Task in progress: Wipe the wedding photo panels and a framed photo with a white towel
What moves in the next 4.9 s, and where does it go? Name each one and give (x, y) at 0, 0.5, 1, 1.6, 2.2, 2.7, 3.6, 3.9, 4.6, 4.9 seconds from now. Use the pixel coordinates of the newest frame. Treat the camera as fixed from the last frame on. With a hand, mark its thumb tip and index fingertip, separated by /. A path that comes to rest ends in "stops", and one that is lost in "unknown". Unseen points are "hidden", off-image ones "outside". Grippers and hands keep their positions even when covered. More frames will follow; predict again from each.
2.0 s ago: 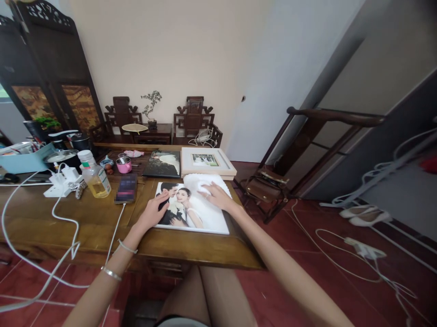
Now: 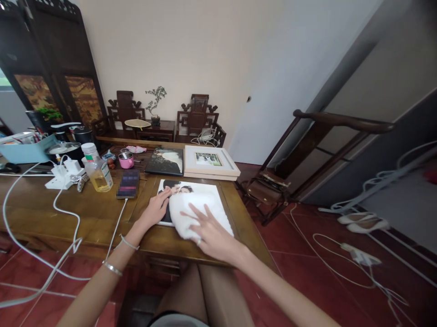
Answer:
white towel: (198, 213) (209, 191) (197, 223) (182, 180) (216, 196) (209, 195) (210, 194) (210, 190) (205, 184) (205, 203)
right hand: (198, 237)/(187, 237) (198, 198)/(193, 194) (201, 248)/(191, 249) (172, 187)/(168, 185) (213, 208)/(207, 206) (206, 207)/(201, 204) (205, 203)/(199, 200) (202, 200)/(199, 196) (196, 192)/(192, 188) (197, 221)/(191, 218)

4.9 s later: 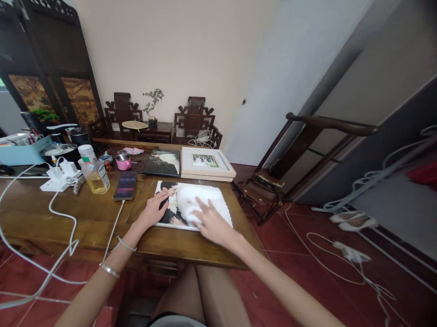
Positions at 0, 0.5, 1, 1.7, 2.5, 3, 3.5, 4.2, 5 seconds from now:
white towel: (202, 204) (200, 190) (200, 225) (192, 217) (191, 222) (196, 190) (204, 189) (210, 198) (210, 201)
left hand: (169, 202)/(173, 193) (169, 203)/(172, 192) (168, 202)/(173, 192) (165, 194)/(168, 187) (159, 193)/(164, 182) (169, 205)/(174, 189) (169, 206)/(174, 192) (170, 203)/(174, 198) (171, 205)/(173, 193)
right hand: (194, 222)/(188, 219) (190, 201)/(184, 195) (197, 251)/(187, 250) (188, 241)/(177, 240) (186, 248)/(172, 244) (192, 202)/(186, 205) (201, 198)/(198, 202) (209, 210)/(207, 214) (207, 214)/(203, 213)

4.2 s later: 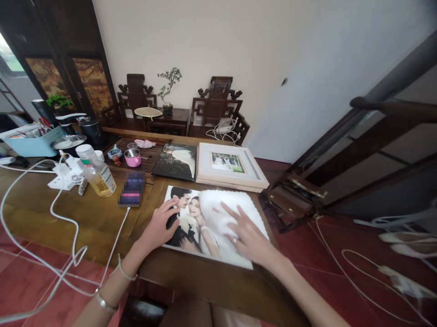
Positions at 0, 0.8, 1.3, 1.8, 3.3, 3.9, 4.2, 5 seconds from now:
white towel: (231, 216) (231, 221) (237, 245) (229, 204) (227, 218) (216, 258) (215, 203) (228, 209)
left hand: (179, 218)/(184, 211) (181, 219)/(184, 204) stops
right hand: (228, 233)/(224, 236) (225, 238)/(219, 234) (231, 273)/(220, 270) (217, 211)/(211, 206) (216, 233)/(209, 224) (209, 291)/(194, 281) (200, 213)/(194, 205) (211, 219)/(208, 210)

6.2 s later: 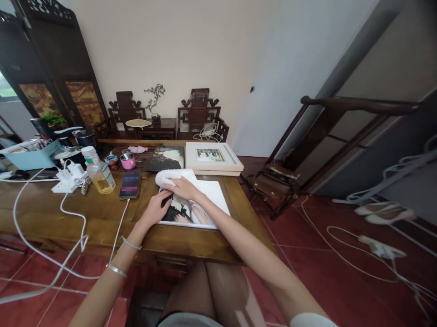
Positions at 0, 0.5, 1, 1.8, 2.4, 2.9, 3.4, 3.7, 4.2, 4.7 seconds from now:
white towel: (176, 179) (221, 200) (214, 186) (213, 194) (218, 223) (210, 189) (211, 201) (211, 185) (213, 203) (204, 211)
right hand: (165, 184)/(162, 182) (218, 218)/(212, 219) (206, 194)/(202, 191) (207, 206)/(203, 204) (219, 249)/(213, 252) (200, 198)/(197, 195) (206, 214)/(201, 212) (200, 194)/(197, 190) (207, 219)/(203, 218) (197, 232)/(190, 229)

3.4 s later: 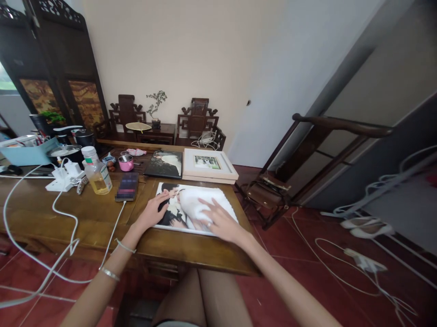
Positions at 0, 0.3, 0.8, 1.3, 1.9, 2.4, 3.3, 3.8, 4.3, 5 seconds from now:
white towel: (206, 206) (207, 191) (208, 208) (199, 216) (197, 192) (215, 204) (203, 196) (188, 186) (208, 228) (209, 198)
right hand: (201, 220)/(196, 217) (195, 199)/(193, 195) (202, 224)/(198, 223) (192, 237)/(184, 233) (186, 202)/(182, 198) (204, 213)/(201, 211) (190, 200)/(186, 197) (181, 187)/(178, 185) (205, 250)/(201, 253) (201, 207)/(197, 204)

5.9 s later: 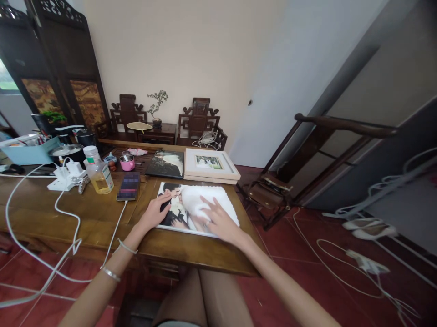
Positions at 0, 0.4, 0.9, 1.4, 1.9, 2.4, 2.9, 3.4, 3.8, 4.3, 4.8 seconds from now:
white towel: (207, 205) (206, 207) (201, 219) (207, 191) (205, 223) (199, 194) (215, 205) (182, 213) (205, 209) (251, 194) (251, 198)
white wedding photo panel: (191, 209) (191, 209) (191, 209) (191, 209) (191, 209) (191, 209) (191, 209) (193, 208) (191, 205) (209, 188) (205, 206)
left hand: (171, 205)/(176, 195) (171, 205)/(176, 195) (172, 204)/(176, 195) (171, 204)/(176, 195) (171, 205)/(175, 196) (171, 204)/(176, 195) (172, 205)/(176, 196) (159, 190)/(162, 183) (144, 177)/(150, 172) (173, 198)/(165, 191) (170, 195)/(169, 195)
right hand: (199, 217)/(196, 215) (201, 221)/(198, 218) (194, 238)/(188, 237) (195, 196)/(191, 192) (201, 241)/(197, 241) (187, 203)/(183, 199) (206, 215)/(202, 212) (176, 231)/(170, 229) (187, 237)/(187, 223) (230, 184)/(234, 181) (264, 193)/(243, 192)

